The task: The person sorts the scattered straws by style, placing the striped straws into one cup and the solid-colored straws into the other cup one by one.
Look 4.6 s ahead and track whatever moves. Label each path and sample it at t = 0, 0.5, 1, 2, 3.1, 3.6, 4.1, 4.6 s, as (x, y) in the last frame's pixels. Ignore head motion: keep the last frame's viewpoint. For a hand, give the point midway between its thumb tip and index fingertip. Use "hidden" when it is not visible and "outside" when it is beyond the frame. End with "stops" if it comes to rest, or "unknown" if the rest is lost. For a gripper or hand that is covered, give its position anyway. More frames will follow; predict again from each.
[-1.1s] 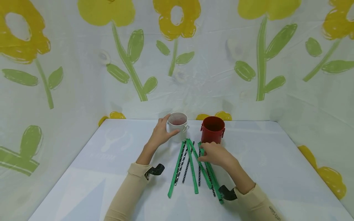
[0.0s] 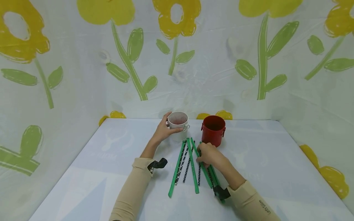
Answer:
green wrapped straw: (201, 163) (200, 158) (201, 154) (198, 131) (186, 94) (183, 108) (181, 112) (175, 111)
right hand: (195, 158) (195, 153) (197, 149) (196, 128) (186, 93) (181, 107) (180, 110) (182, 110)

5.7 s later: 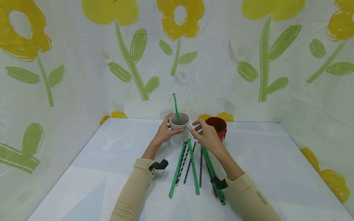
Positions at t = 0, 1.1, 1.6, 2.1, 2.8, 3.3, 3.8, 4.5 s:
right hand: (190, 128) (190, 146) (188, 150) (188, 154) (188, 155) (189, 154) (190, 152) (192, 148)

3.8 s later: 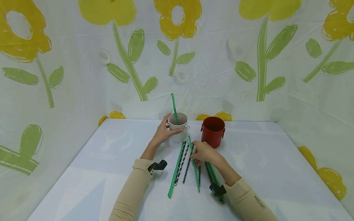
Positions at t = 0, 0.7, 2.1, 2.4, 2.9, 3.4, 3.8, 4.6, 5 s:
green wrapped straw: (194, 164) (195, 160) (195, 141) (195, 134) (192, 123) (191, 109) (186, 99) (184, 99) (181, 108)
right hand: (189, 152) (191, 148) (192, 131) (193, 129) (192, 119) (190, 105) (185, 96) (183, 97) (180, 107)

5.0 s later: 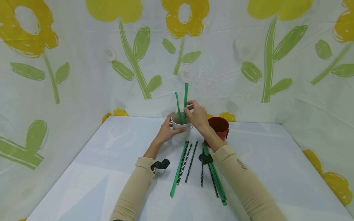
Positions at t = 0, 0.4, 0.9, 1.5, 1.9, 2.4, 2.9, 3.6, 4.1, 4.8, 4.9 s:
right hand: (185, 106) (183, 109) (183, 110) (184, 108) (185, 109) (187, 117) (190, 129) (198, 141) (203, 149) (207, 158) (206, 158)

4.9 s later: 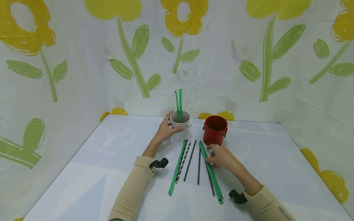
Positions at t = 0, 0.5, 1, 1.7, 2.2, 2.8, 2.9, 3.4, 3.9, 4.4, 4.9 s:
green wrapped straw: (212, 170) (210, 170) (210, 171) (210, 170) (210, 170) (211, 166) (211, 165) (211, 160) (210, 154) (208, 147) (197, 132)
right hand: (205, 157) (203, 158) (203, 158) (202, 157) (203, 156) (204, 155) (204, 154) (206, 151) (205, 146) (204, 139) (196, 127)

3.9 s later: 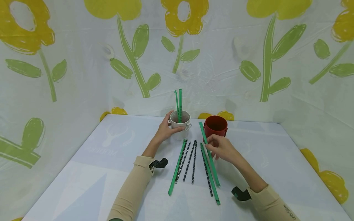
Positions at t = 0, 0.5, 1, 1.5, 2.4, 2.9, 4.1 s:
green wrapped straw: (210, 154) (207, 147) (197, 132) (191, 112) (189, 100) (185, 107) (180, 108)
right hand: (205, 146) (204, 139) (196, 127) (190, 110) (188, 99) (183, 106) (185, 111)

